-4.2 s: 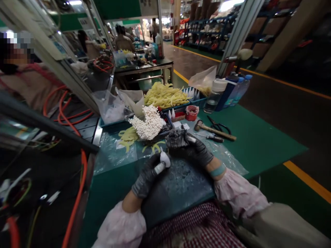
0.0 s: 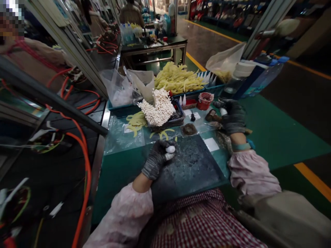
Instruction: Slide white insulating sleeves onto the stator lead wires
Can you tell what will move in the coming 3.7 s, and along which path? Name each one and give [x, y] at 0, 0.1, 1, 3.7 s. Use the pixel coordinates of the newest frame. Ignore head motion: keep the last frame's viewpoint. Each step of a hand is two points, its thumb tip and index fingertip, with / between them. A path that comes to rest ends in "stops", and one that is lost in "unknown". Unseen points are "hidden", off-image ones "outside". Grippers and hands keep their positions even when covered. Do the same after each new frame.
small white glue bottle: [171, 149] [171, 149] [196, 125] [190, 129]
left hand: [178, 154]/[166, 148] [177, 154]/[166, 149] [156, 139]/[152, 136] [71, 219]/[74, 203]

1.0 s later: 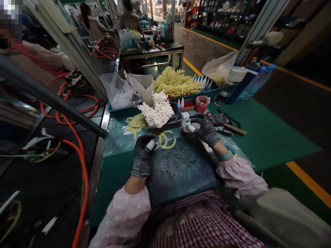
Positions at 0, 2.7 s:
small white glue bottle: [194, 126] [188, 130]
left hand: [156, 140]/[152, 137] [70, 222]/[73, 206]
right hand: [186, 126]/[187, 123] [168, 151]/[165, 150]

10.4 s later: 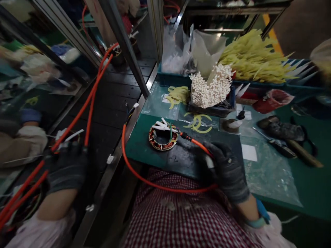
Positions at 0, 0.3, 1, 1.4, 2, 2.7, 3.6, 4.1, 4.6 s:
stator with orange cable and white sleeves: [163, 136] [163, 137] [169, 135] [173, 135] [171, 135] [168, 134] [169, 134] [165, 135] [166, 141]
curved yellow insulation strip: hidden hidden hidden hidden hidden hidden [193, 128] [173, 133] [172, 130]
right hand: [206, 155]/[202, 144] [172, 152]/[167, 144] [195, 143]/[193, 135] [196, 155]/[190, 150] [208, 127]/[197, 127] [187, 133]/[181, 133] [187, 133]/[182, 132] [170, 139]/[166, 133] [161, 154]/[158, 149]

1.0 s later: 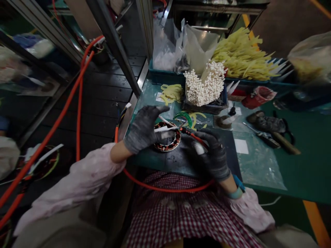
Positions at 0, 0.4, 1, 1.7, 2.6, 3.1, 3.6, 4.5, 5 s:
stator with orange cable and white sleeves: [167, 136] [171, 137] [169, 136] [166, 135] [167, 136] [162, 137] [163, 143] [161, 145] [165, 145]
curved yellow insulation strip: hidden hidden hidden hidden [191, 128] [171, 134] [169, 131] [165, 133] [167, 133]
left hand: [172, 130]/[169, 115] [194, 136]/[196, 131] [182, 140]/[186, 137] [183, 114]/[179, 112] [168, 141]/[178, 140] [165, 136]/[160, 123] [165, 144]/[160, 130] [155, 160]/[149, 132] [159, 160]/[155, 133]
right hand: [193, 143]/[191, 135] [195, 155]/[189, 151] [205, 126]/[194, 127] [185, 133]/[178, 134] [186, 134]/[180, 133] [169, 141]/[163, 135] [159, 156]/[156, 151] [158, 161]/[152, 159] [172, 151]/[169, 139]

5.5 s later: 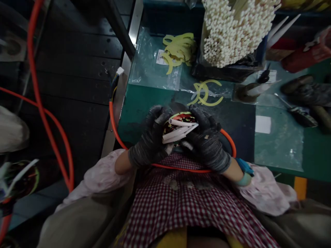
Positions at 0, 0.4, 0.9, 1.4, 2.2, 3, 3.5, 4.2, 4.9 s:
stator with orange cable and white sleeves: [179, 127] [183, 125] [191, 125] [173, 109] [175, 109] [176, 110] [172, 112] [173, 115] [171, 110]
thin white cable tie: hidden hidden hidden hidden hidden [177, 117] [179, 125] [179, 122] [178, 110]
left hand: [178, 147]/[170, 114] [186, 136]/[180, 105] [188, 134]/[191, 105] unknown
right hand: [177, 139]/[179, 119] [190, 135]/[185, 127] [191, 134]/[191, 114] [180, 109]/[172, 111] [239, 58]/[241, 51] [190, 145]/[183, 138] [177, 104]/[171, 107] [180, 130]/[174, 130] [175, 97]/[171, 95]

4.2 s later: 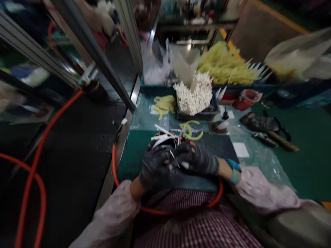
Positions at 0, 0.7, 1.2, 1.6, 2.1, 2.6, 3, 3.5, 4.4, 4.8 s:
thin white cable tie: [172, 156] [170, 146] hidden hidden hidden hidden hidden hidden hidden hidden
thin white cable tie: hidden hidden hidden hidden hidden hidden hidden [184, 167] [168, 152] [169, 148]
left hand: [172, 158]/[174, 154] [173, 158]/[174, 154] [164, 164]/[164, 159] [173, 158]/[170, 155] [171, 158]/[165, 155] [171, 157]/[165, 154] [171, 160]/[166, 154] [169, 161]/[163, 155] stops
right hand: [173, 163]/[169, 163] [166, 136]/[163, 134] [165, 141]/[158, 135] unknown

